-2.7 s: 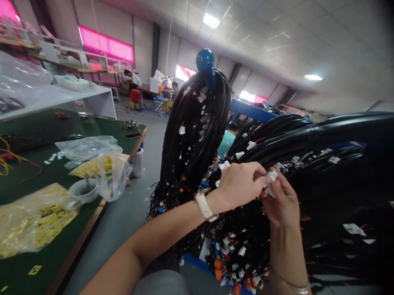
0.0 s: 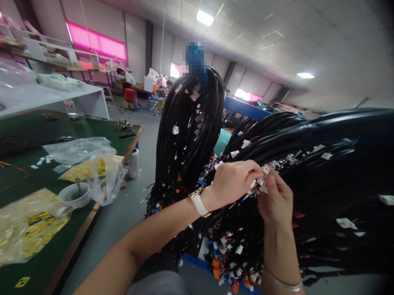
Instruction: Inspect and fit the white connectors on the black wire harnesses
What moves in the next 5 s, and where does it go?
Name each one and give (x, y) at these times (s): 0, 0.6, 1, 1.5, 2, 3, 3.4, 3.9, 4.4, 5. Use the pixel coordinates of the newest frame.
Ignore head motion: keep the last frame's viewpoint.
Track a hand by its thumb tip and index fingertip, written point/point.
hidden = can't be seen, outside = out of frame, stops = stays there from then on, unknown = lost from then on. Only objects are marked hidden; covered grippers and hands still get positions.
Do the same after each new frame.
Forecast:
cluster of white connectors: (263, 178) (261, 177) (263, 178) (257, 185) stops
left hand: (260, 172)/(258, 174) (261, 172)/(254, 175) (261, 172)/(255, 175) (243, 175)/(239, 175) (212, 195)/(211, 184) (223, 186)/(223, 188) (234, 187)/(234, 189) (251, 176)/(252, 178) (248, 177)/(246, 180) (246, 179)/(245, 181)
right hand: (267, 174)/(264, 166) (263, 175)/(265, 166) (260, 179)/(269, 167) (252, 185)/(257, 175) (246, 180)/(248, 168) (252, 182)/(252, 169) (247, 178)/(251, 168) (248, 179)/(250, 169) (247, 181)/(251, 172) (253, 185)/(260, 176)

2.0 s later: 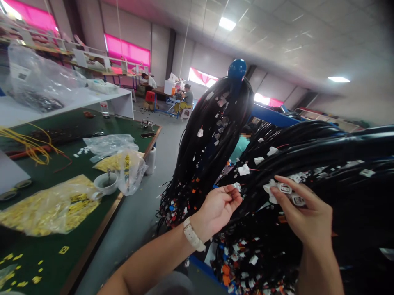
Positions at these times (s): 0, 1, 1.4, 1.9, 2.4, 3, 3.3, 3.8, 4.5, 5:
left hand: (235, 199)/(234, 188) (250, 191)/(248, 193) (263, 193)/(261, 196) (280, 184)/(281, 186) (276, 185)/(273, 188) (274, 186)/(272, 189) (282, 187)/(281, 189) (285, 188)/(285, 189) (290, 191)/(280, 187) (290, 192)/(280, 190)
right hand: (273, 188)/(276, 176) (279, 191)/(279, 177) (274, 186)/(279, 177) (275, 188)/(277, 178) (273, 189)/(278, 181) (281, 194)/(288, 186) (278, 187)/(291, 188) (275, 186)/(286, 189) stops

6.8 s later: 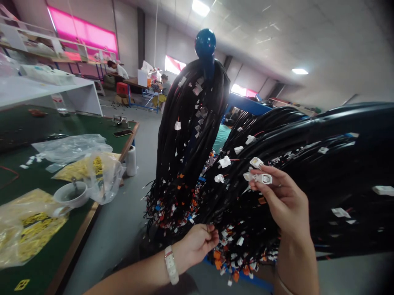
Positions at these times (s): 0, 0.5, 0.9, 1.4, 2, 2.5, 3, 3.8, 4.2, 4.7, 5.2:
left hand: (214, 241)/(213, 229) (224, 198)/(227, 203) (233, 194)/(238, 189) (235, 184)/(233, 185) (244, 182)/(243, 177) (252, 182)/(248, 180) (256, 182)/(253, 180) (253, 181)/(251, 183) (254, 182)/(252, 184) (255, 181)/(249, 182) (262, 182)/(249, 176)
right hand: (258, 181)/(259, 169) (252, 181)/(255, 173) (250, 183)/(253, 175) (249, 183)/(251, 176) (249, 182)/(251, 174) stops

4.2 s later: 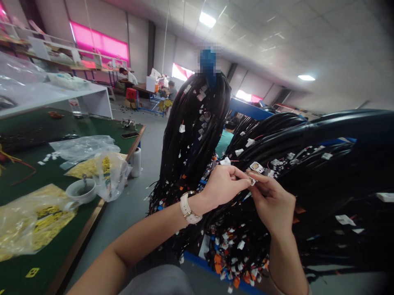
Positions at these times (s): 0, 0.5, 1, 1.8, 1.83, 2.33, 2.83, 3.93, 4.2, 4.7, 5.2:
bundle of black wire harnesses: (315, 136) (315, 136) (315, 136) (315, 136) (315, 136) (307, 139) (307, 136) (307, 138) (306, 138) (303, 138) (303, 138)
cluster of white connectors: (254, 175) (254, 175) (254, 175) (264, 176) (266, 176) (264, 179) (259, 184) stops
small white connector: hidden hidden hidden hidden hidden hidden hidden (225, 216) (220, 218) (215, 210) (216, 211)
left hand: (252, 182)/(250, 184) (253, 181)/(247, 182) (260, 182)/(248, 176) (241, 181)/(235, 180) (239, 182)/(232, 180) (234, 202)/(220, 179) (221, 192)/(218, 184) (223, 197)/(218, 188) (220, 201)/(214, 190) (185, 219)/(181, 208) (191, 206)/(195, 212)
right hand: (248, 183)/(248, 175) (248, 183)/(248, 174) (249, 184)/(249, 173) (263, 183)/(270, 176) (268, 183)/(276, 176) (269, 185)/(282, 180) (236, 191)/(235, 186) (226, 213)/(224, 205) (224, 216)/(220, 209) (217, 214)/(218, 205) (218, 215)/(220, 208)

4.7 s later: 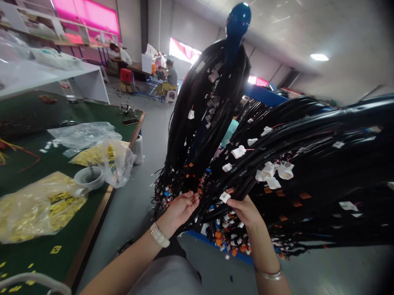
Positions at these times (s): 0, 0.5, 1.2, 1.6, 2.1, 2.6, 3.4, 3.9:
bundle of black wire harnesses: (325, 125) (324, 125) (321, 126) (318, 126) (317, 126) (315, 127) (312, 130) (312, 130)
left hand: (195, 205)/(191, 195) (202, 194)/(206, 199) (211, 200)/(211, 199) (215, 199)/(216, 200) (218, 201)/(217, 202) (222, 200)/(221, 201) (226, 197)/(223, 201) (228, 197)/(220, 199)

